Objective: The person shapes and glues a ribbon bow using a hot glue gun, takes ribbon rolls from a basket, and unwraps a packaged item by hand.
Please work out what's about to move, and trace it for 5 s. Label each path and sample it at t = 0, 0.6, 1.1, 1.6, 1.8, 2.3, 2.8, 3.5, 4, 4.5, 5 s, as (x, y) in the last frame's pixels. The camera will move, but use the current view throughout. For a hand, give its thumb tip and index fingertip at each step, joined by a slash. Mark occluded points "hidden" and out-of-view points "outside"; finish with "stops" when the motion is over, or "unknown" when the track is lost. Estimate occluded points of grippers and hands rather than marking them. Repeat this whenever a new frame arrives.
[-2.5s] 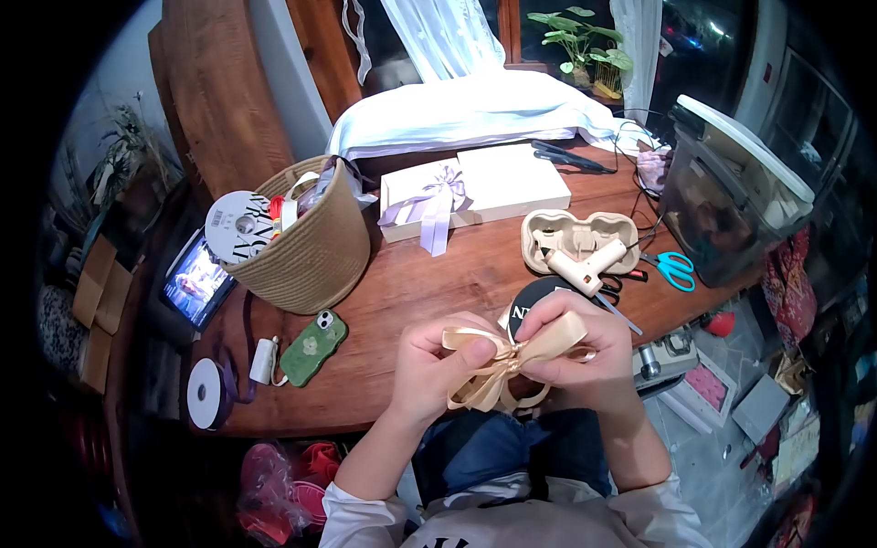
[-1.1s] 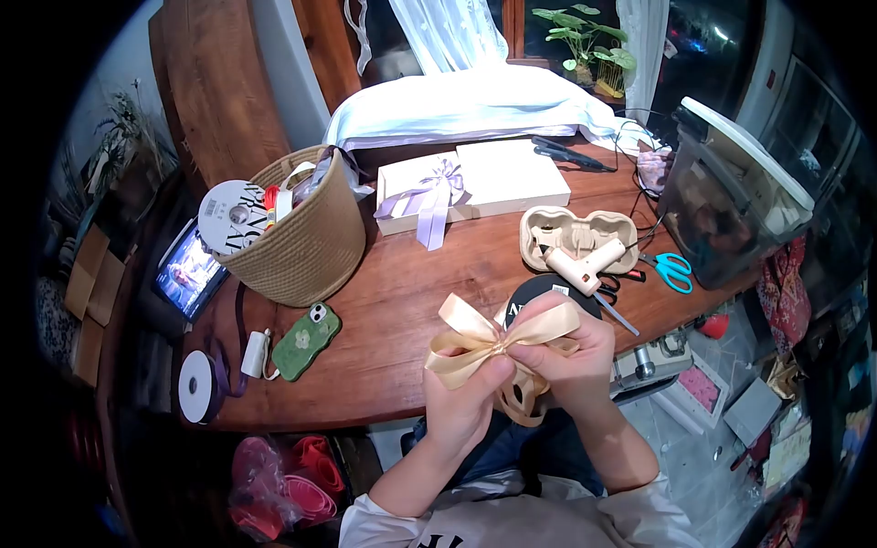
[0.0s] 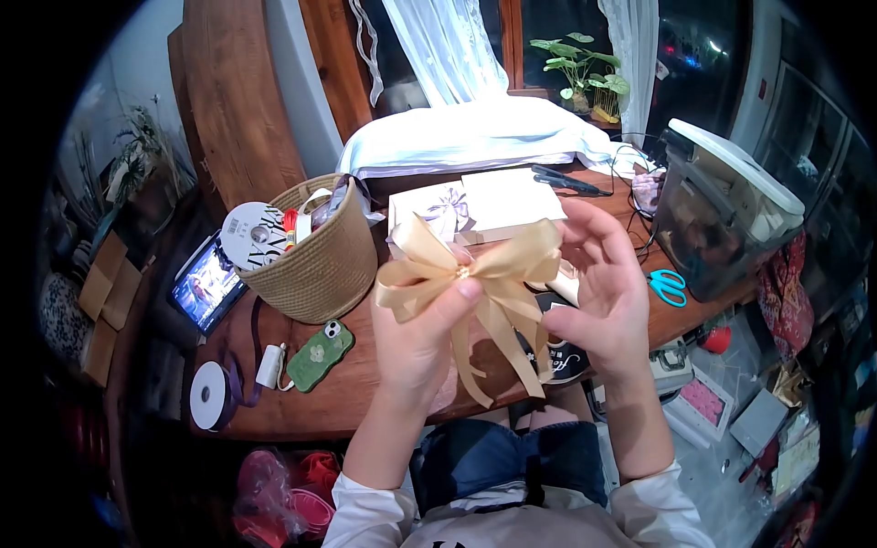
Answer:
gold satin ribbon bow: (465, 274) (505, 289) (499, 339) (487, 365) (485, 366) (478, 375) (495, 367) (501, 371) stops
cream hot glue gun: (565, 282) (565, 282) (565, 282) (565, 282) (569, 266) (564, 270) (588, 297) (572, 304) stops
left hand: (474, 284)/(457, 252) (509, 296)/(495, 275) (504, 346)/(488, 320) (494, 380)/(476, 355) (488, 378)/(471, 352) (472, 381)/(470, 354) (483, 372)/(479, 344) (494, 380)/(481, 335) (494, 378)/(480, 325) stops
right hand: (535, 319)/(558, 215) (518, 292)/(519, 277) (514, 343)/(516, 328) (632, 276)/(628, 266) (598, 307)/(599, 280) (602, 280)/(588, 258) (597, 339)/(567, 323) (604, 342)/(569, 329) (631, 345)/(572, 332) (626, 347)/(577, 332) (623, 347)/(577, 331)

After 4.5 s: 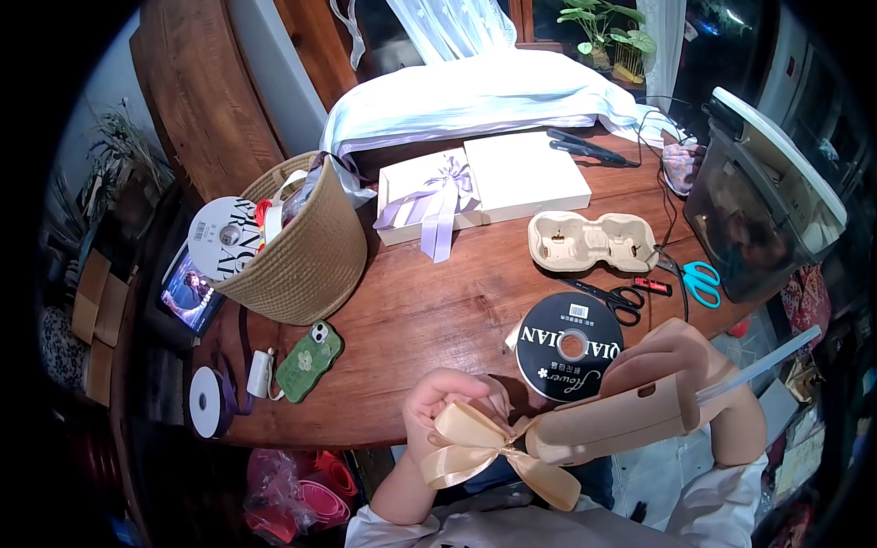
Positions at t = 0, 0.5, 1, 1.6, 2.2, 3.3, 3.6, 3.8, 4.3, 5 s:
gold satin ribbon bow: (503, 449) (502, 448) (501, 444) (497, 450) (494, 439) (505, 441) (525, 430) (514, 439) (512, 456) (529, 454)
cream hot glue gun: (614, 421) (615, 418) (634, 401) (610, 214) (607, 253) (591, 216) stops
left hand: (489, 452)/(476, 382) (489, 453)/(476, 384) (485, 445)/(475, 382) (466, 451)/(467, 384) (463, 440)/(464, 375) (487, 446)/(472, 379) (511, 439)/(497, 387) (504, 450)/(501, 403) (399, 444)/(513, 424) (482, 429)/(517, 436)
right hand: (667, 440)/(605, 386) (663, 436)/(605, 383) (646, 423)/(622, 370) (623, 229)/(618, 216) (632, 260)/(621, 227) (654, 259)/(657, 238) (537, 483)/(567, 448) (533, 459)/(541, 440) (540, 472)/(537, 455) (554, 470)/(550, 449)

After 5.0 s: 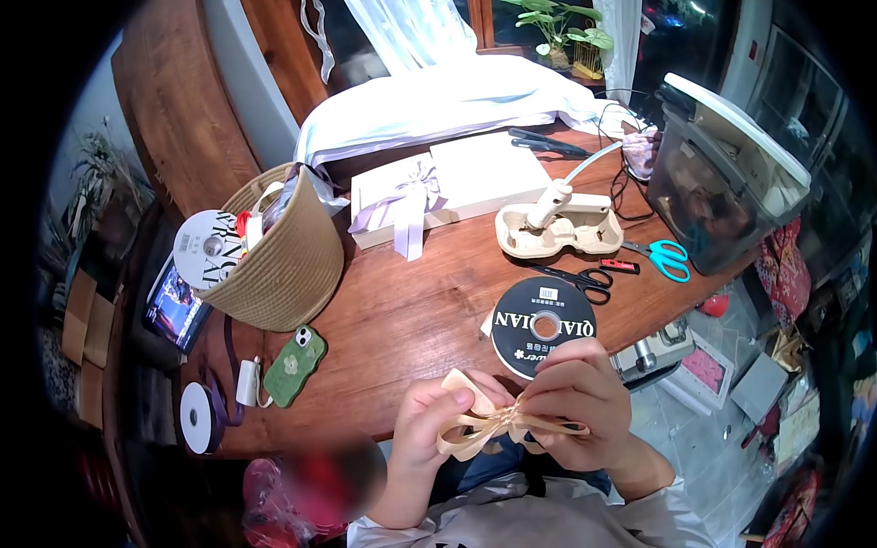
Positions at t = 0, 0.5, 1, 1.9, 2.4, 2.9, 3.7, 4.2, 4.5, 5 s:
gold satin ribbon bow: (508, 418) (511, 395) (502, 385) (480, 393) (429, 434) (433, 443) (465, 407) (476, 404) (476, 395) (474, 396)
left hand: (461, 398)/(495, 403) (506, 452)/(499, 373) (508, 393)/(488, 365) (492, 402)/(470, 367) (445, 444)/(420, 392) (445, 455)/(417, 402) (475, 419)/(465, 389) (481, 413)/(477, 395) (479, 399)/(477, 381) (476, 396)/(466, 377)
right hand: (535, 432)/(527, 409) (529, 395)/(533, 387) (517, 387)/(523, 383) (494, 398)/(494, 390) (446, 439)/(443, 434) (453, 449)/(446, 444) (485, 414)/(487, 407) (488, 408)/(494, 402) (504, 385)/(496, 340) (475, 359)/(481, 361)

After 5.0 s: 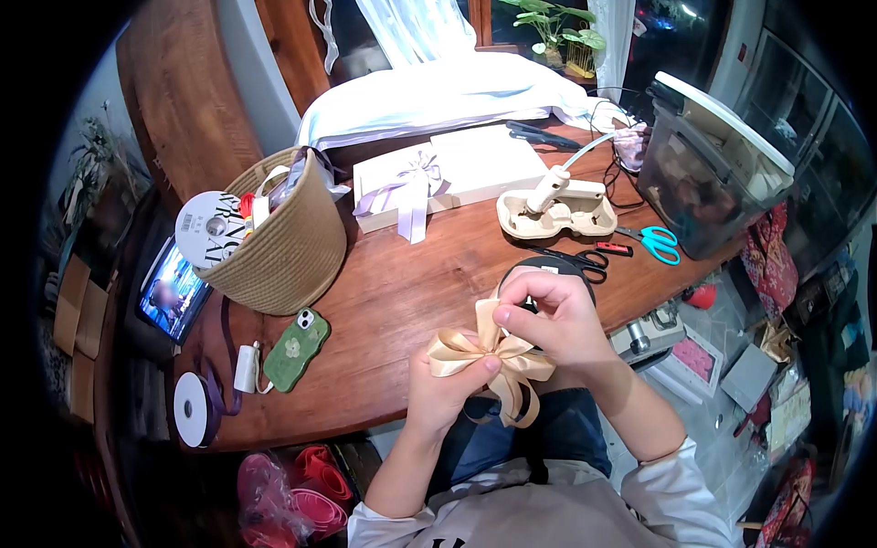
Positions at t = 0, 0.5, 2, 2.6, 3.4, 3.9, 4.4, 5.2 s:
gold satin ribbon bow: (493, 355) (472, 326) (471, 306) (487, 317) (562, 339) (503, 422) (491, 443) (503, 459)
left hand: (494, 357)/(483, 340) (471, 326)/(459, 309) (466, 310)/(469, 295) (487, 322)/(468, 304) (374, 325)/(371, 335) (513, 458)/(456, 344) (483, 453)/(473, 434) (489, 456)/(466, 453)
right hand: (496, 315)/(501, 318) (519, 316)/(517, 303) (514, 345)/(547, 322) (506, 333)/(504, 305) (572, 343)/(580, 334) (527, 437)/(522, 411) (548, 437)/(538, 423) (548, 442)/(549, 428)

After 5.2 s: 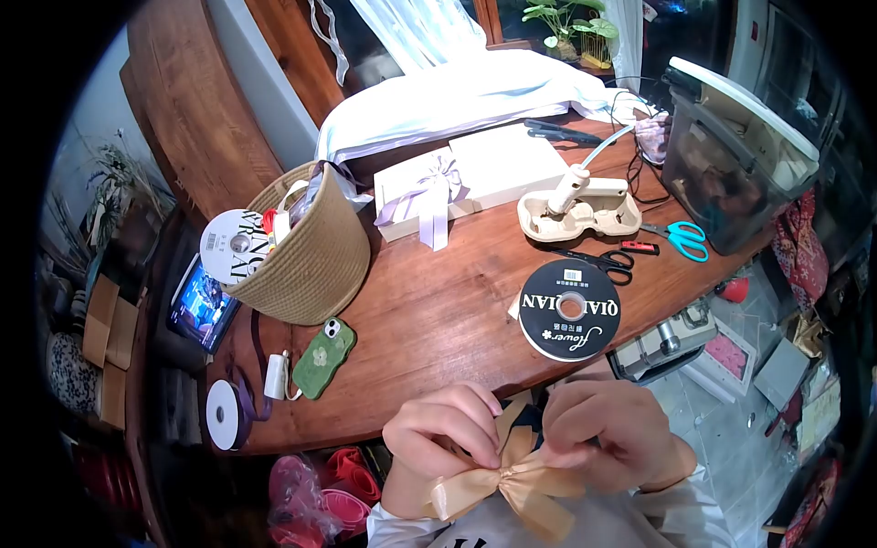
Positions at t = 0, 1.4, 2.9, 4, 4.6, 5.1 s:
gold satin ribbon bow: (503, 477) (507, 411) (542, 322) (561, 406) (546, 380) (532, 378)
left hand: (491, 472)/(470, 467) (504, 430)/(495, 392) (529, 332)/(532, 307) (546, 390)/(550, 372) (518, 367)/(532, 353) (521, 364)/(528, 352)
right hand: (546, 463)/(547, 450) (703, 378)/(701, 384) (553, 316)/(552, 297) (557, 389)/(576, 376) (568, 366)/(562, 355) (558, 379)/(549, 363)

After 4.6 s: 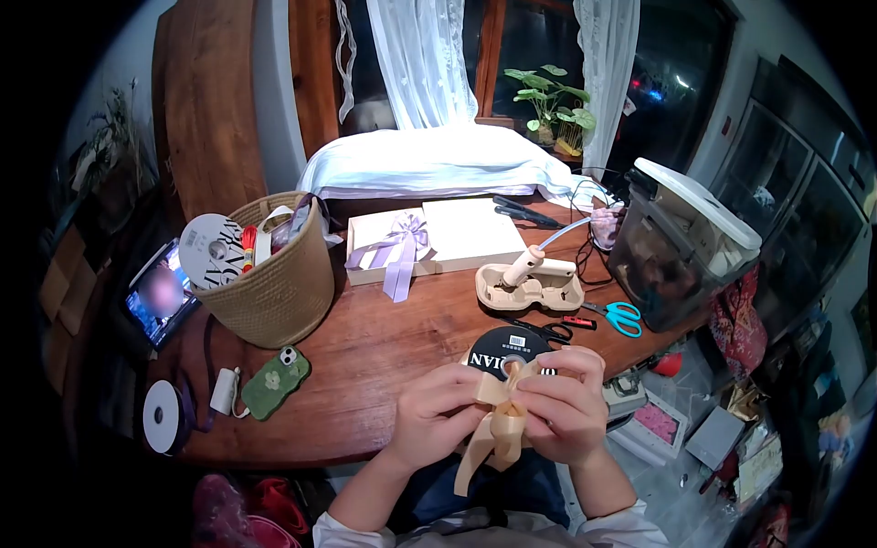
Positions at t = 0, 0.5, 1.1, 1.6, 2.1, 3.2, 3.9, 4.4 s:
gold satin ribbon bow: (503, 414) (490, 414) (457, 378) (496, 392) (478, 376) (508, 326) (565, 274) (564, 282)
left hand: (480, 404)/(492, 392) (479, 403)/(486, 393) (457, 386)/(462, 373) (489, 382)/(484, 368) (472, 369)/(464, 352) (488, 323)/(490, 301) (569, 273)/(550, 247) (568, 278)/(550, 253)
right hand: (520, 404)/(519, 393) (512, 414)/(507, 400) (494, 395)/(493, 372) (516, 370)/(520, 379) (523, 368)/(509, 352) (536, 313)/(532, 306) (641, 303)/(707, 192) (617, 344)/(666, 217)

